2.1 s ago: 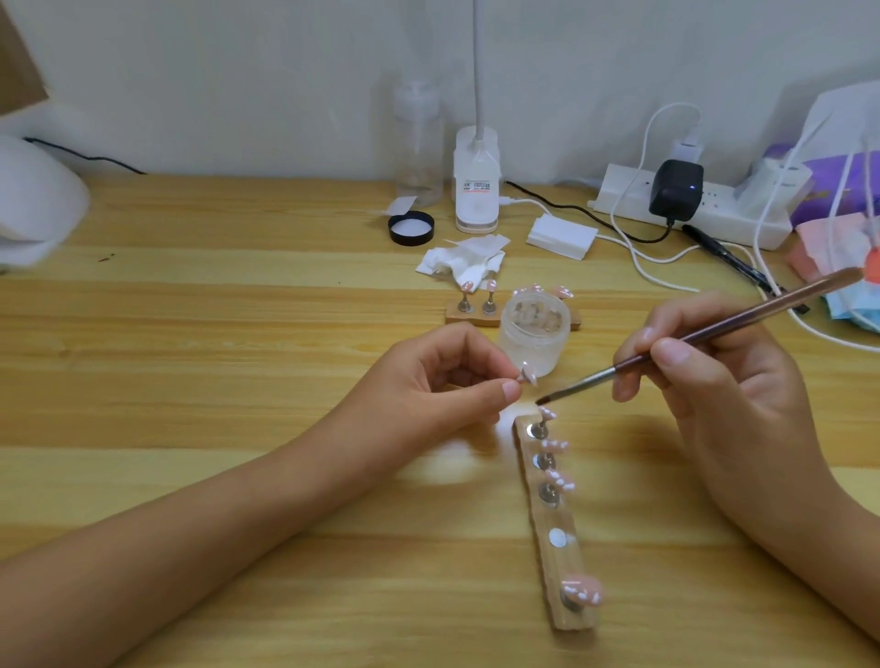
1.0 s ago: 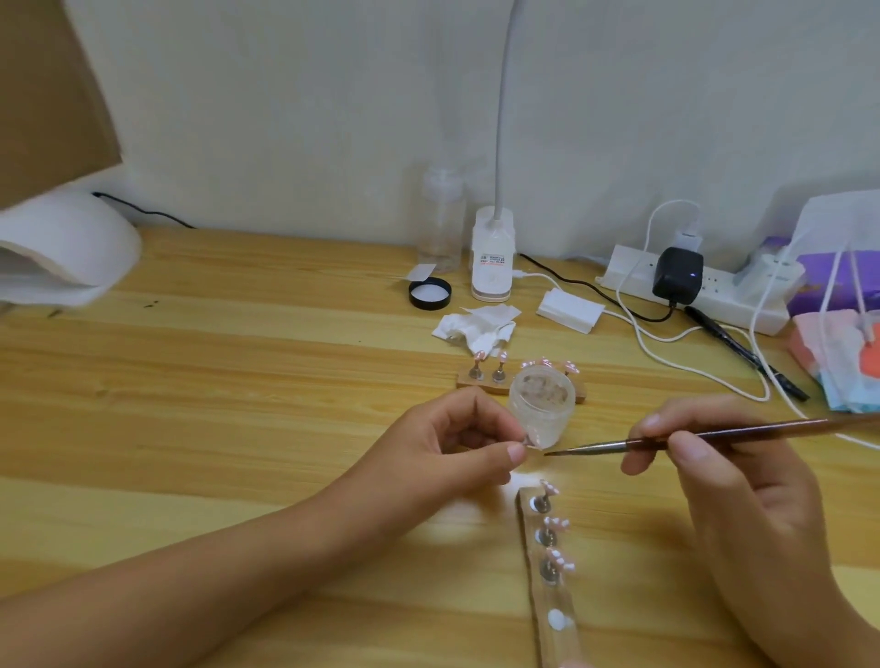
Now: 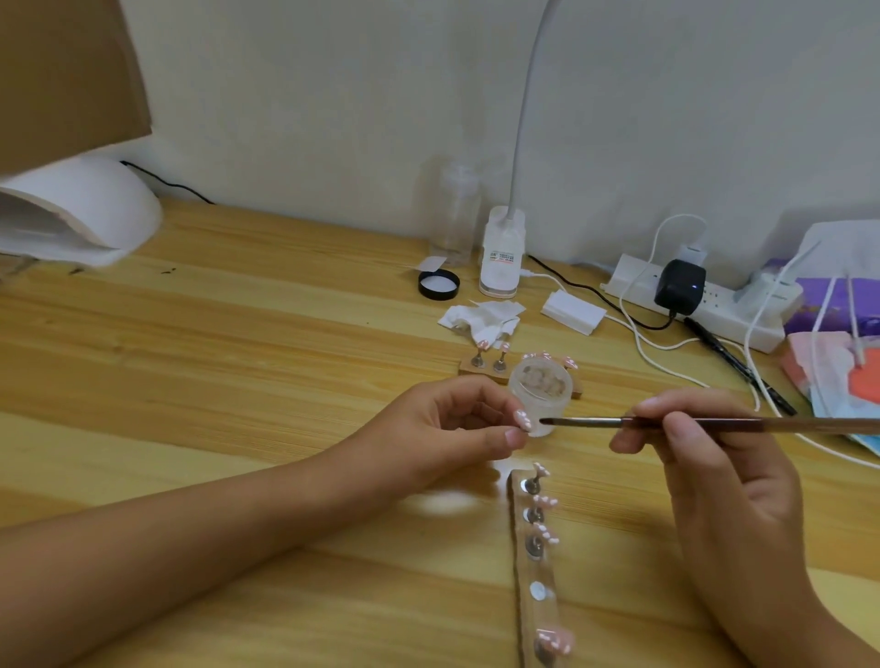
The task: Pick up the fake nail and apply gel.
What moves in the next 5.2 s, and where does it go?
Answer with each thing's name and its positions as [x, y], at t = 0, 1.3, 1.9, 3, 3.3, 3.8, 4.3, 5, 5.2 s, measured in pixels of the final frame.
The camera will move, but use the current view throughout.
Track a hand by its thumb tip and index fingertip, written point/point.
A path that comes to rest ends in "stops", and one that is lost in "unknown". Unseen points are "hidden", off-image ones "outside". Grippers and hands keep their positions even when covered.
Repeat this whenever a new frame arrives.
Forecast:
nail brush with brown handle: [710, 424] [703, 393] [691, 394] [710, 397] [712, 397] [725, 410] [713, 419] [653, 440] [689, 404]
frosted gel jar: [539, 393] [539, 393] [539, 393] [539, 393] [539, 393] [539, 393] [542, 396] [553, 409] [551, 404]
pink fake nail on metal stand: [521, 421] [552, 577] [551, 582] [551, 603] stops
large pink fake nail on metal stand: [553, 645] [553, 645] [553, 645] [553, 665] outside [497, 365] [488, 355] [503, 369] [497, 365]
left hand: [521, 441]/[530, 433] [547, 559]/[536, 548] [547, 583]/[533, 572] [556, 652]/[561, 625] [555, 640]/[565, 636] [500, 383]/[507, 379] [492, 365]/[506, 385] [502, 381]/[512, 392] [497, 375]/[503, 385]
right hand: [690, 413]/[652, 408] [679, 381]/[667, 390] [665, 382]/[651, 388] [665, 391]/[644, 382] [669, 391]/[644, 380] [684, 402]/[664, 381] [666, 413]/[637, 410] [604, 434]/[580, 449] [655, 403]/[630, 408]

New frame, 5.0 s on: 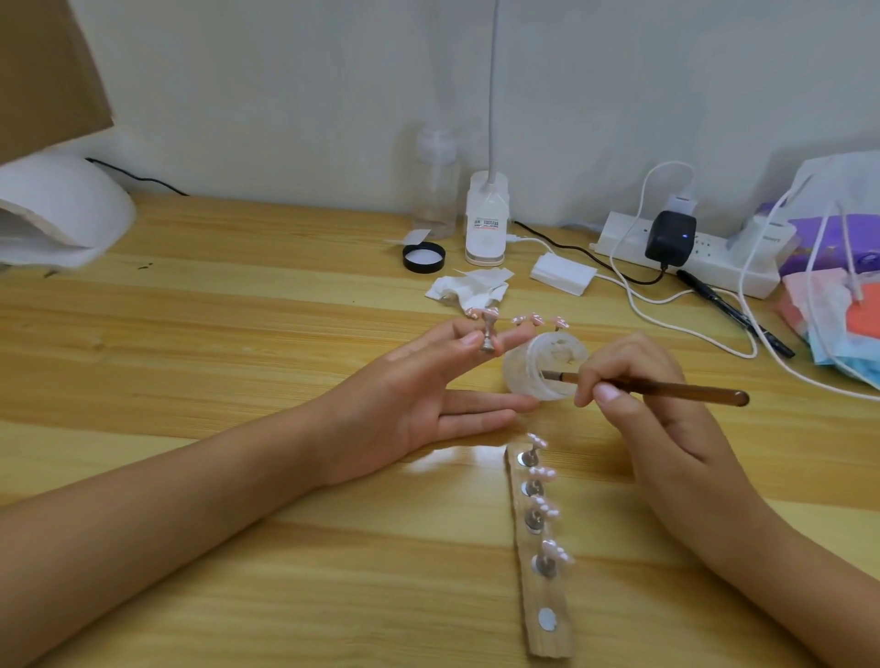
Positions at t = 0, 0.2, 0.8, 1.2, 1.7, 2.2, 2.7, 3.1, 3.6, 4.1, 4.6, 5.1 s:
nail brush with brown handle: [646, 387] [681, 348] [717, 337] [703, 364] [701, 344] [683, 348] [676, 365] [675, 375] [672, 356] [661, 364] [667, 356] [666, 358]
frosted gel jar: [543, 366] [542, 362] [528, 356] stops
large pink fake nail on metal stand: [488, 329] [483, 326] [472, 317] [472, 319] [490, 341] [514, 374] [516, 380] [518, 382] [515, 372] [512, 375] [515, 378] [513, 386]
left hand: [489, 342]/[500, 352] [483, 337]/[491, 346] [478, 328]/[487, 344] [480, 328]/[493, 342] [493, 368]/[489, 365] [511, 400]/[526, 386] [511, 401]/[511, 393] [505, 399]/[510, 390] [513, 400]/[508, 387] [510, 406]/[504, 394] [518, 411]/[510, 390] [519, 409]/[520, 394]
right hand: [596, 386]/[573, 403] [647, 352]/[621, 358] [693, 336]/[662, 332] [660, 374]/[634, 372] [691, 341]/[656, 340] [660, 341]/[637, 345] [649, 368]/[619, 362] [649, 383]/[620, 383] [646, 366]/[644, 357] [635, 382]/[636, 368] [636, 362]/[629, 357] [647, 360]/[629, 358]

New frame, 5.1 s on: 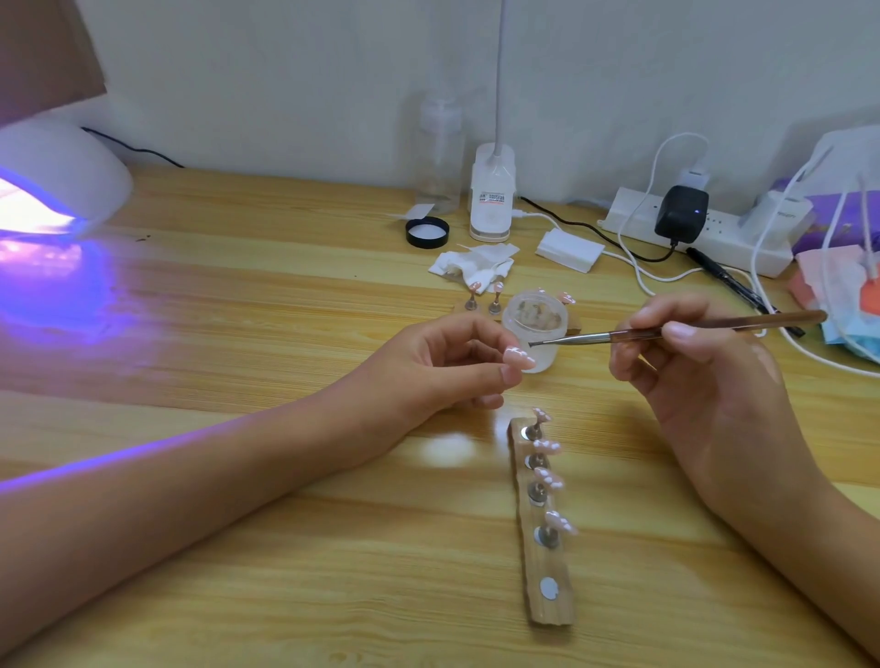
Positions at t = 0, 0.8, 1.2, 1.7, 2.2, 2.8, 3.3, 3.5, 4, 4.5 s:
nail brush with brown handle: [677, 331] [676, 326] [671, 335] [679, 336] [665, 308] [663, 334] [678, 323] [661, 334] [669, 325] [666, 329]
large pink fake nail on metal stand: [518, 358] [520, 347] [527, 359] [528, 364] [527, 364] [522, 370] [530, 368] [522, 370] [528, 376] [532, 373]
left hand: [524, 382]/[525, 366] [517, 361]/[534, 351] [515, 381]/[518, 373] [518, 381]/[515, 373] [516, 378]/[523, 365] [516, 379]/[522, 368] [519, 374]/[524, 364] [518, 377]/[522, 369] stops
right hand: [656, 333]/[639, 330] [662, 321]/[654, 325] [646, 338]/[639, 337] [646, 346]/[635, 343] [661, 309]/[650, 298] [646, 338]/[634, 339] [670, 326]/[659, 321] [656, 337]/[639, 335] [654, 323]/[638, 325] [652, 329]/[638, 331]

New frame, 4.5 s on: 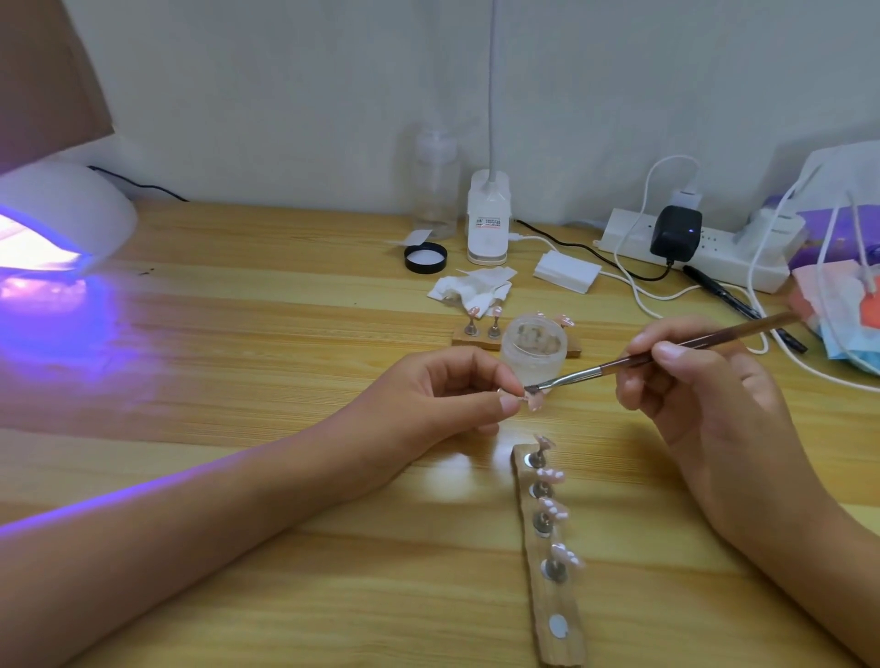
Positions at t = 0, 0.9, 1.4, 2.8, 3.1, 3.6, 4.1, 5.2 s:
right hand: [651, 352]/[637, 356] [656, 359]/[643, 358] [670, 353]/[662, 349] [652, 340]/[624, 346] [652, 335]/[624, 339] [655, 333]/[636, 343] [645, 334]/[624, 338] [655, 376]/[647, 370]

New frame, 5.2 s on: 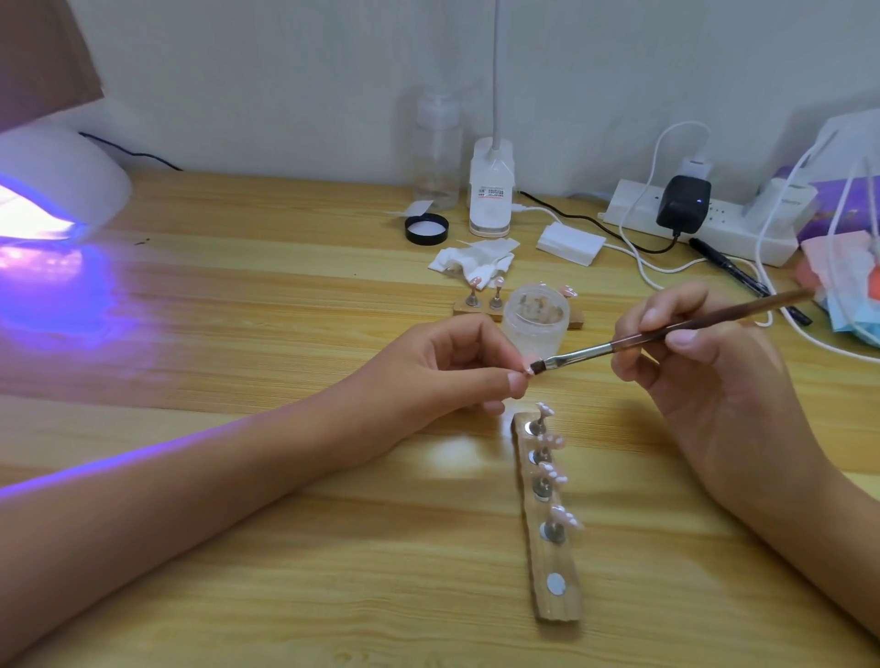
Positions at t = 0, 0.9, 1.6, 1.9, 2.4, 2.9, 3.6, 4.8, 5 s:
nail brush with brown handle: [671, 331] [689, 310] [694, 303] [690, 303] [695, 297] [723, 295] [671, 325] [684, 317] [681, 323]
frosted gel jar: [535, 322] [535, 322] [535, 322] [535, 322] [535, 322] [535, 322] [560, 336] [538, 327] [538, 327]
large pink fake nail on metal stand: [528, 370] [570, 532] [562, 582] stops
small pink fake nail on metal stand: [543, 416] [543, 416] [543, 416] [544, 414] [511, 327] [496, 302] [510, 327] [531, 357] [533, 361]
left hand: [527, 387]/[526, 375] [583, 508]/[574, 502] [510, 415]/[507, 412] [554, 437]/[546, 422] [529, 356]/[530, 340] [500, 321]/[502, 319] [508, 345]/[521, 350] [525, 377]/[523, 366] [527, 385]/[526, 371]
right hand: [658, 344]/[651, 335] [675, 320]/[671, 305] [675, 313]/[667, 295] [666, 310]/[651, 293] [668, 303]/[651, 287] [682, 296]/[660, 276] [627, 324]/[601, 333] [674, 315]/[650, 316] [671, 325]/[645, 324]

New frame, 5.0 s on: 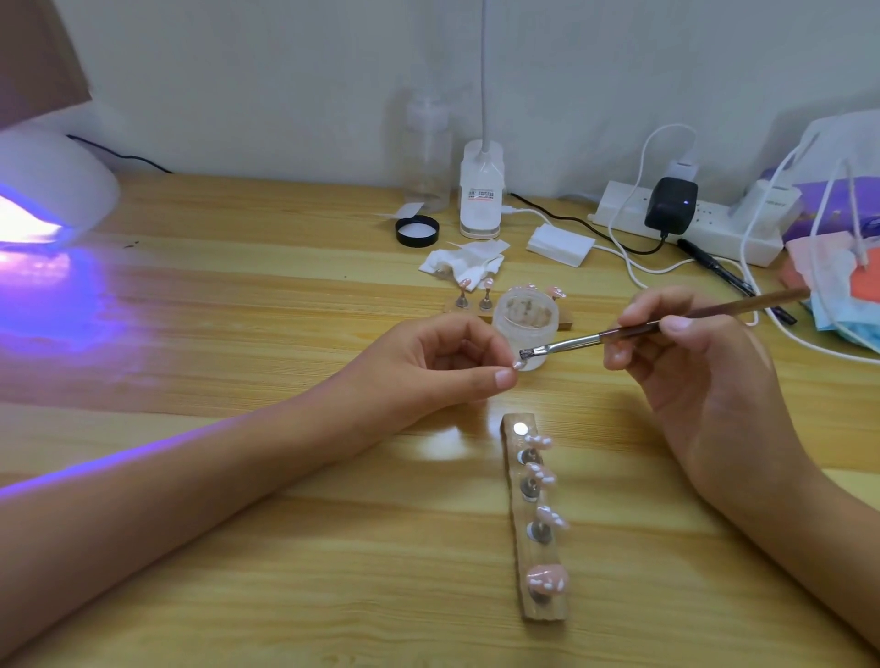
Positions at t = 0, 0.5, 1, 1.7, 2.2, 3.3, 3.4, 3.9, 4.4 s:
nail brush with brown handle: [664, 324] [660, 328] [668, 325] [656, 332] [667, 327] [658, 323] [654, 322] [652, 319] [672, 306]
small pink fake nail on metal stand: [518, 362] [520, 370] [522, 385] [522, 385] [522, 383] [535, 413] stops
pink fake nail on metal stand: [535, 446] [535, 446] [535, 446] [535, 446] [535, 446] [537, 447] [540, 449] [545, 441] [512, 370]
left hand: [514, 386]/[512, 372] [518, 388]/[515, 375] [515, 394]/[525, 384] [507, 395]/[520, 387] [516, 406]/[521, 386] [517, 454]/[530, 443] [525, 454]/[538, 446] [538, 453]/[535, 443] [523, 391]/[523, 383]
right hand: [655, 326]/[628, 325] [648, 331]/[620, 331] [659, 325]/[634, 332] [644, 331]/[620, 341] [657, 322]/[642, 332] [648, 297]/[627, 324] [643, 292]/[629, 327] [660, 287]/[633, 327] [672, 276]/[646, 310]

